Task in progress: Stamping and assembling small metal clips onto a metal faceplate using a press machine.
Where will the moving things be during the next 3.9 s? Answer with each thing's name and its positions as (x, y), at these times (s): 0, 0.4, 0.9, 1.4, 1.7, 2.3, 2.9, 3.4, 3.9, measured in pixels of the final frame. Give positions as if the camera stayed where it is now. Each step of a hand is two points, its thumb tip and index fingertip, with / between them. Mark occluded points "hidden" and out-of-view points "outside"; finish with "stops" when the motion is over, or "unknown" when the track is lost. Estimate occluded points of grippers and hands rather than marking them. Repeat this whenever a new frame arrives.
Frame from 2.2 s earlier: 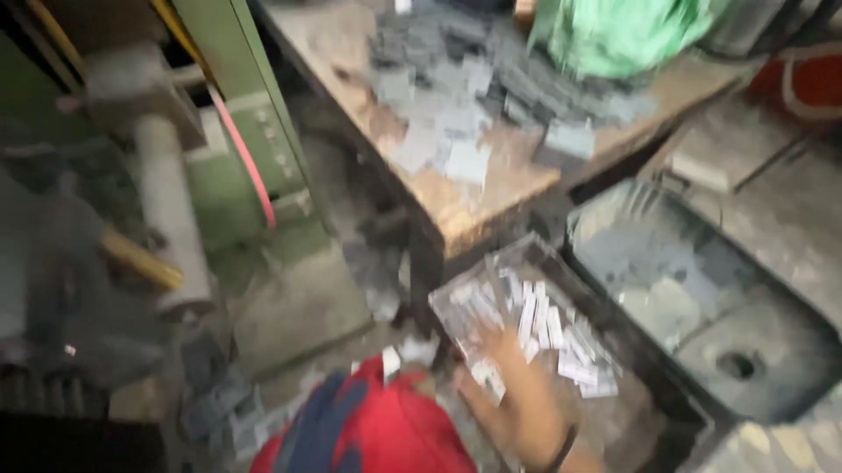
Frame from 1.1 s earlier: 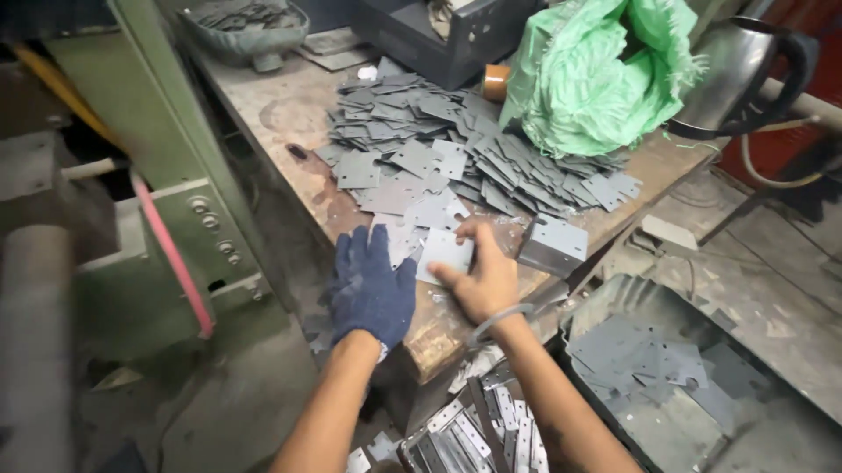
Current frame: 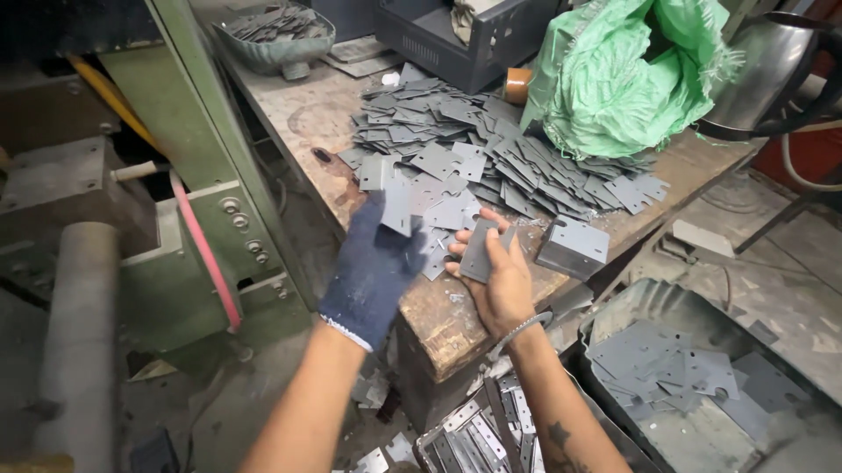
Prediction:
left hand: (405, 219)/(406, 228) (493, 270)/(450, 244) (425, 246)/(382, 218) (412, 241)/(386, 207) (403, 219)/(396, 209) (410, 253)/(381, 225) (408, 236)/(411, 225) (413, 225)/(406, 193) (404, 265)/(383, 253)
right hand: (491, 231)/(484, 211) (517, 225)/(484, 214) (490, 228)/(475, 210) (492, 226)/(473, 212) (498, 225)/(481, 208) (497, 225)/(493, 204) (495, 224)/(486, 204) (473, 236)/(474, 208) (486, 232)/(490, 204)

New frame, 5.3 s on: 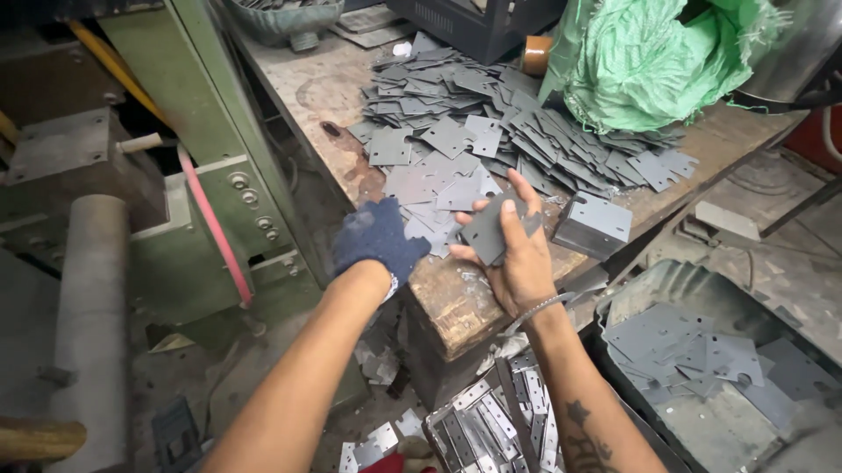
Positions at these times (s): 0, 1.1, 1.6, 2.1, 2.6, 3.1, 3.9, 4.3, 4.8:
small stack of notched grey metal plates: (497, 227) (497, 228) (514, 228) (514, 230) (492, 232) (522, 227) (511, 222) (472, 244) (505, 221)
left hand: (422, 242)/(392, 212) (405, 284)/(436, 257) (423, 311)/(475, 242) (416, 278)/(440, 259) (473, 233)/(488, 203) (464, 259)/(424, 220) (426, 213)/(419, 209) (461, 210)/(465, 199) (483, 214)/(460, 170)
right hand: (505, 204)/(508, 175) (479, 218)/(497, 179) (506, 211)/(524, 178) (505, 211)/(523, 180) (491, 210)/(460, 197) (513, 205)/(529, 178) (502, 208)/(512, 179) (514, 201)/(468, 194) (535, 195)/(500, 173)

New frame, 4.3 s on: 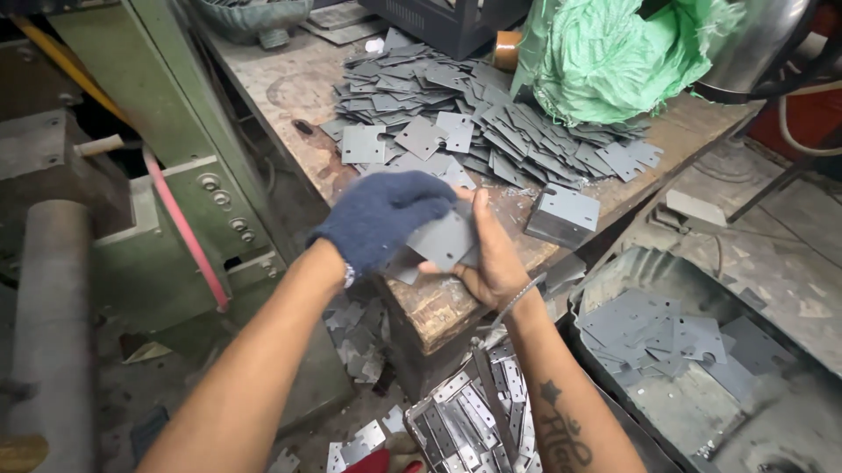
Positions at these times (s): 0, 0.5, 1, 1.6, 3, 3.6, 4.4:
small stack of notched grey metal plates: (450, 234) (482, 211) (477, 217) (490, 225) stops
left hand: (438, 200)/(443, 190) (460, 204)/(438, 161) (402, 310)/(422, 266) (466, 266)/(470, 204) (435, 238)/(404, 191) (421, 234)/(388, 199) (428, 332)/(433, 255)
right hand: (490, 190)/(446, 185) (510, 185)/(477, 164) (499, 187)/(481, 176) (501, 190)/(477, 182) (495, 194)/(502, 170) (494, 194)/(495, 173) (499, 193)/(497, 175)

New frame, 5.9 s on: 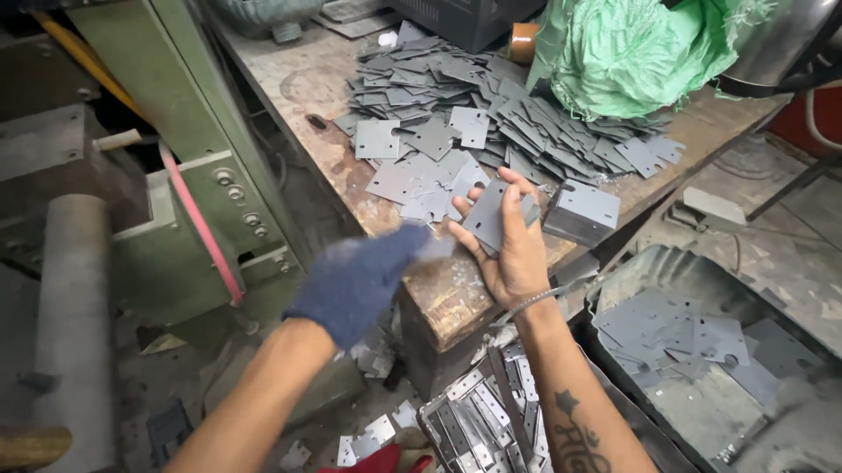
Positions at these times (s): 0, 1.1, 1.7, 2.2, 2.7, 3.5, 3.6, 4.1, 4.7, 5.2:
small stack of notched grey metal plates: (497, 215) (499, 215) (500, 215) (475, 256) (486, 245) (470, 249) (470, 251) (567, 203) (583, 191) hidden
left hand: (410, 272)/(429, 236) (425, 241)/(397, 180) (401, 289)/(400, 222) (449, 257)/(442, 238) (461, 247)/(452, 204) (452, 254)/(444, 219) (453, 255)/(444, 217) (459, 253)/(455, 236) (466, 256)/(465, 241) (468, 256)/(467, 240)
right hand: (520, 188)/(505, 170) (517, 191)/(514, 169) (512, 191)/(508, 170) (523, 216)/(479, 208) (479, 238)/(484, 185) (473, 274)/(515, 224) (478, 272)/(511, 222) (579, 197)/(580, 172) (589, 183)/(574, 166) (566, 228)/(553, 157)

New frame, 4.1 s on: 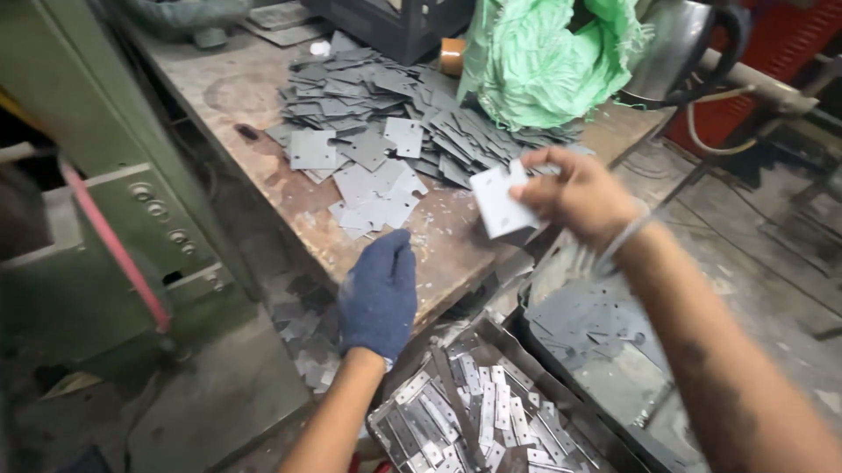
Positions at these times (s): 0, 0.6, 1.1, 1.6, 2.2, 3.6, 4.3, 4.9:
thick stack of grey metal plates: (516, 233) (516, 233) (516, 233) (516, 233) (516, 233) (518, 233) (444, 296) (385, 311)
small stack of notched grey metal plates: (504, 200) (519, 190) hidden hidden hidden hidden hidden hidden
left hand: (408, 250)/(403, 235) (415, 254)/(414, 239) (416, 253)/(415, 239) (416, 253)/(414, 238) (462, 164)/(458, 169) (461, 305)/(431, 256) (365, 336)/(363, 303) (347, 257)/(345, 239)
right hand: (514, 193)/(513, 172) (523, 182)/(509, 168) (505, 224)/(491, 160) (520, 238)/(490, 165) (565, 162)/(547, 202) (523, 221)/(523, 240) (449, 268)/(464, 297) (400, 289)/(418, 308)

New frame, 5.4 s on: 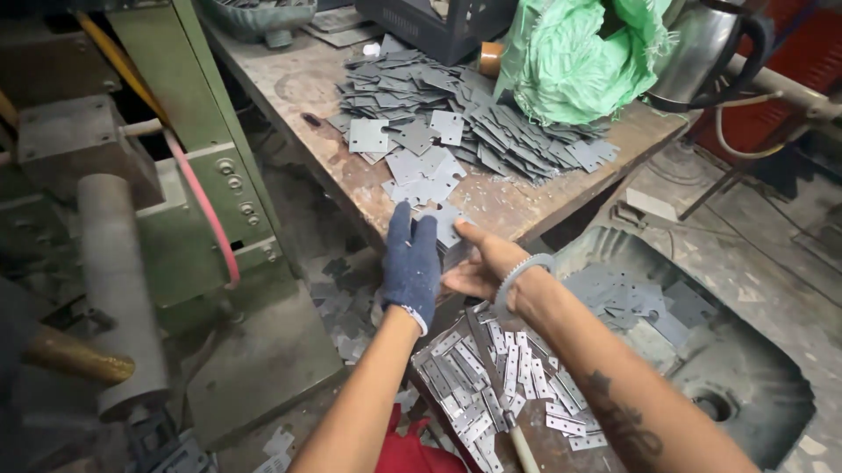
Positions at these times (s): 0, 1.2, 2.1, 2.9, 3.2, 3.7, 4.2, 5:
thick stack of grey metal plates: (443, 234) (437, 230) (434, 232) (427, 223) stops
handful of loose grey metal plates: (613, 292) (613, 292) (613, 292) (613, 292) (613, 292) (630, 281) (617, 277) (473, 155)
left hand: (428, 222)/(409, 204) (424, 223)/(431, 212) (428, 240)/(430, 230) (545, 262)/(538, 209) (624, 304)/(604, 260) (622, 327)/(610, 260) (605, 257)/(593, 256) (472, 147)/(431, 95)
right hand: (458, 223)/(462, 263) (465, 214)/(445, 230) (462, 184)/(445, 206) (536, 352)/(536, 342) (517, 389)/(526, 354) (522, 394)/(530, 357) (507, 400)/(519, 358) (505, 392)/(520, 357)

